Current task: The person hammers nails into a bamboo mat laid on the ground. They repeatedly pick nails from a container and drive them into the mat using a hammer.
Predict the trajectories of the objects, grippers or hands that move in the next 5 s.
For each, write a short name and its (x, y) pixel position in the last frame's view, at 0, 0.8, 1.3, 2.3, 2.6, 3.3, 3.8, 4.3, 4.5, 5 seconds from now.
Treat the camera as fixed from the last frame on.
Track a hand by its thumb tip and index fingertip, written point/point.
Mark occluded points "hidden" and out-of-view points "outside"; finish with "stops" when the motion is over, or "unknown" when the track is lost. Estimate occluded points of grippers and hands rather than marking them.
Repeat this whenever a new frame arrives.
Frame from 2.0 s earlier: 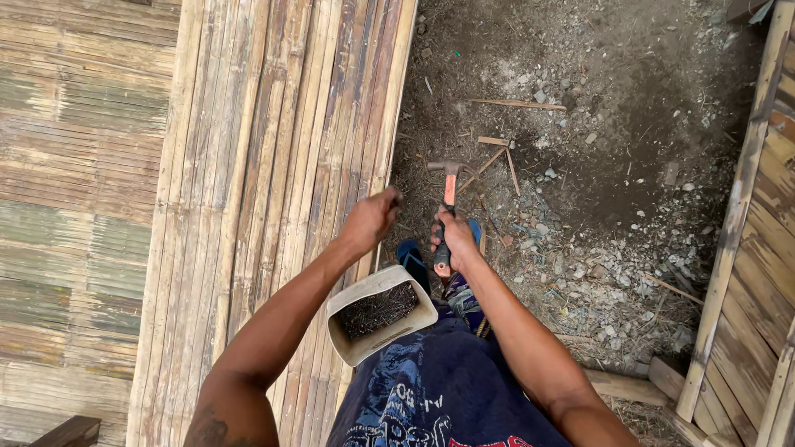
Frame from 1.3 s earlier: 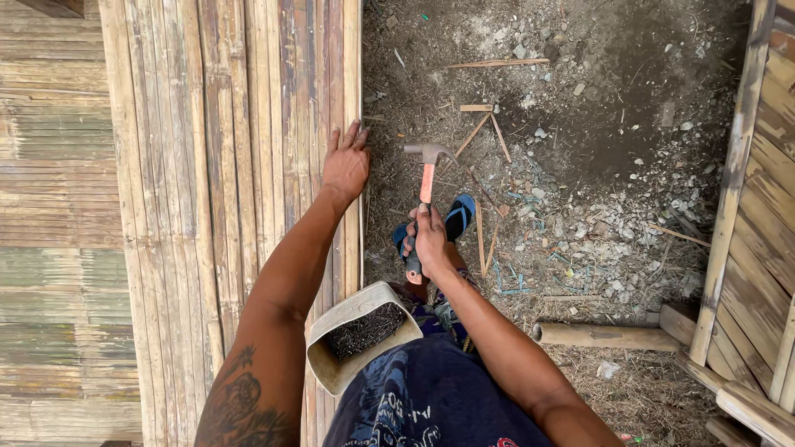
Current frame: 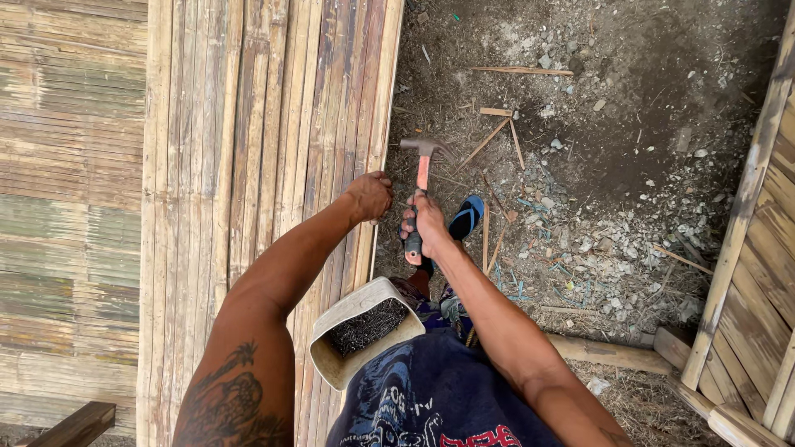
claw hammer with orange and black handle: (421, 186) (473, 176) (433, 206) (435, 281) (441, 274) (438, 265) (416, 253) (443, 255) (406, 246) (444, 265)
left hand: (377, 220)/(379, 210) (379, 222)/(385, 207) (381, 293)/(385, 290) (418, 399)/(413, 385) (377, 263)/(381, 250) (375, 208)/(378, 208) (378, 213)/(378, 206) (382, 236)/(367, 193) stops
right hand: (425, 194)/(416, 204) (457, 181)/(445, 186) (429, 212)/(425, 222) (427, 287)/(430, 292) (431, 279)/(433, 285) (432, 274)/(421, 279) (411, 265)/(405, 273) (427, 260)/(418, 264) (403, 258)/(397, 267) (426, 257)/(415, 262)

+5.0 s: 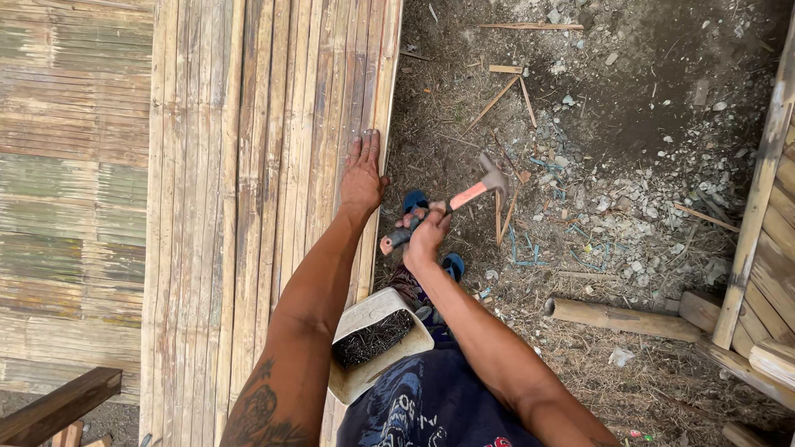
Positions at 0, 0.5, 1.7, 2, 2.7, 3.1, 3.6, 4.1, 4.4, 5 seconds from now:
claw hammer with orange and black handle: (452, 205) (421, 195) (436, 309) (436, 318) (421, 298) (423, 296) (437, 308) (431, 311) (431, 318) (424, 310)
left hand: (388, 181)/(372, 130) (383, 177)/(371, 123) (381, 441)/(390, 427) (379, 337)/(385, 330) (379, 242)/(374, 244) (378, 253)/(387, 238) (369, 336)/(377, 316) (364, 362)/(372, 334) (365, 363)/(376, 333) (373, 353)/(391, 327)
right hand: (433, 196)/(422, 202) (420, 192)/(414, 205) (425, 313)/(427, 321) (425, 323)/(427, 329) (420, 306)/(414, 313) (420, 300)/(413, 310) (431, 311)/(423, 318) (433, 315)/(426, 319) (428, 312)/(419, 317) (435, 313)/(426, 318)

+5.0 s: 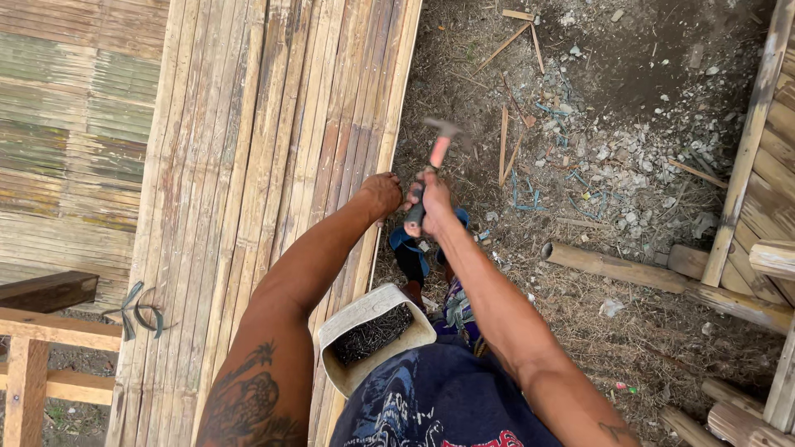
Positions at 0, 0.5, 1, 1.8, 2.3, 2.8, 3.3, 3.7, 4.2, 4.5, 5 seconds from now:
claw hammer with orange and black handle: (432, 168) (439, 204) (453, 234) (436, 251) (421, 229) (433, 249) (425, 258) (442, 267) (428, 248) (422, 251) (414, 290)
left hand: (377, 227)/(395, 207) (403, 329)/(408, 324) (422, 347)/(424, 342) (384, 192)/(382, 189) (387, 181)/(386, 185) (366, 277)/(390, 246) (345, 302)/(367, 279) (350, 304)/(371, 284) (354, 302)/(374, 282) (379, 301)/(377, 283) (400, 394)/(396, 386)
right hand: (442, 172)/(434, 176) (438, 206)/(432, 218) (442, 241)/(444, 249) (432, 254)/(427, 263) (422, 235)/(415, 242) (428, 252)/(420, 259) (418, 259)/(409, 266) (427, 258)/(415, 264) (417, 250)/(407, 258) (419, 250)/(411, 261) (409, 292)/(408, 303)

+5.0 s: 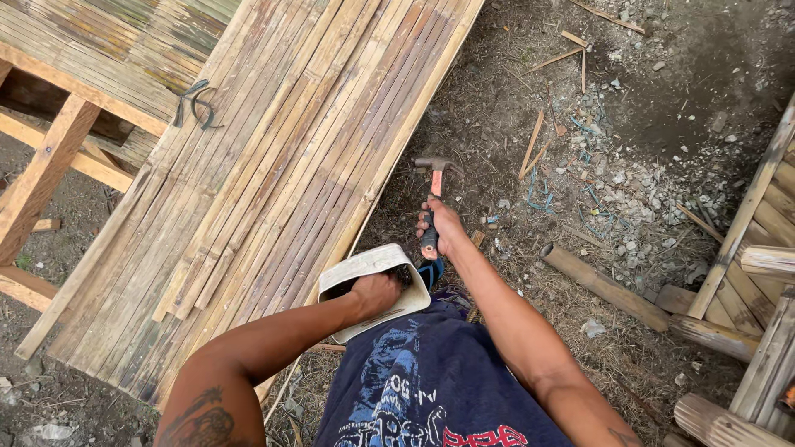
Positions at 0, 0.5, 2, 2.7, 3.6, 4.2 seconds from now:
claw hammer with orange and black handle: (435, 196) (421, 237) (393, 258) (414, 266) (408, 241) (398, 288)
left hand: (390, 293)/(387, 289) (358, 327)/(354, 326) (368, 217)/(389, 208) (336, 275)/(344, 259) (338, 315)/(341, 316) (321, 372)/(326, 361)
right hand: (430, 197)/(426, 207) (416, 236)/(410, 246) (390, 259)/(380, 266) (404, 255)/(392, 258) (406, 242)/(395, 250) (393, 286)/(386, 294)

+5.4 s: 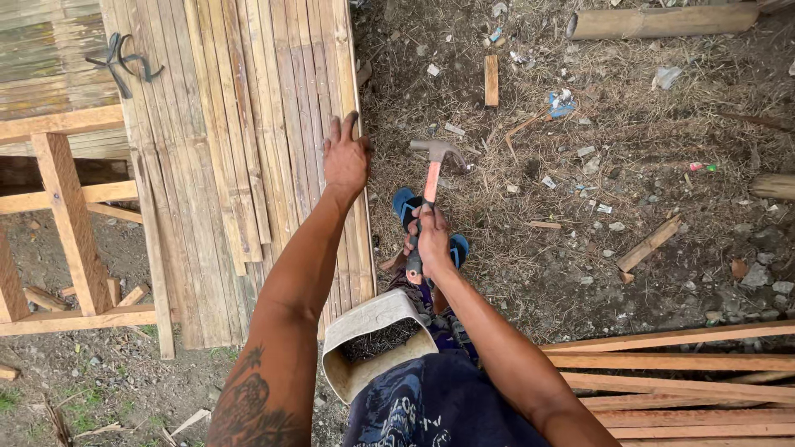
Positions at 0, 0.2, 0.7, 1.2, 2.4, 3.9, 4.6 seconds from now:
claw hammer with orange and black handle: (429, 199) (410, 201) (418, 195) (436, 205) (432, 186) (393, 272) (395, 271)
left hand: (369, 153)/(369, 154) (370, 157)/(371, 160) (366, 155)/(368, 155) (378, 237)/(361, 236) (374, 289)/(377, 288) (348, 217)/(342, 213) (342, 226)/(332, 217)
right hand: (425, 206)/(416, 216) (411, 206)/(404, 216) (418, 201)/(411, 211) (429, 206)/(419, 214) (419, 182)/(409, 192) (390, 277)/(383, 288) (388, 273)/(381, 283)

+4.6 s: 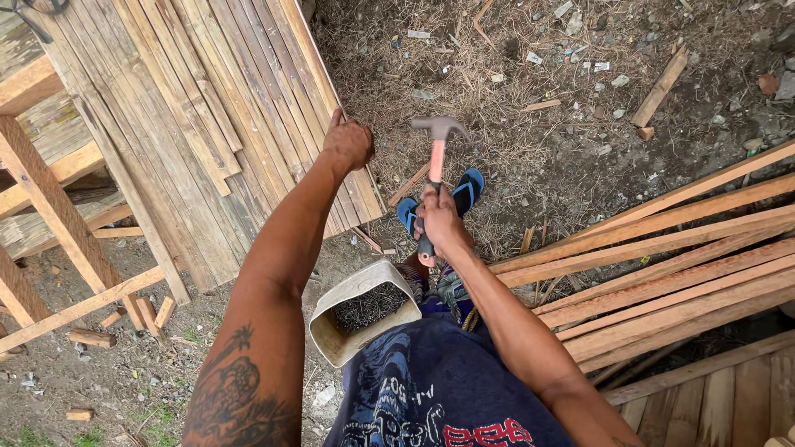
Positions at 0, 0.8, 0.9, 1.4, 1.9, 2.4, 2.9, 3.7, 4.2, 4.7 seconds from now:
claw hammer with orange and black handle: (435, 180) (461, 173) (421, 186) (469, 173) (435, 184) (477, 122) outside outside outside hidden
left hand: (369, 150)/(356, 144) (360, 169)/(376, 137) (361, 166)/(377, 138) (368, 174)/(376, 111) (364, 180)/(371, 117) (390, 145)/(378, 122) (487, 42)/(481, 44) outside outside outside
right hand: (428, 184)/(423, 196) (441, 180)/(435, 190) (427, 190)/(423, 200) (449, 182)/(440, 190) (431, 192)/(427, 204) (473, 126)/(471, 139) outside outside outside unknown

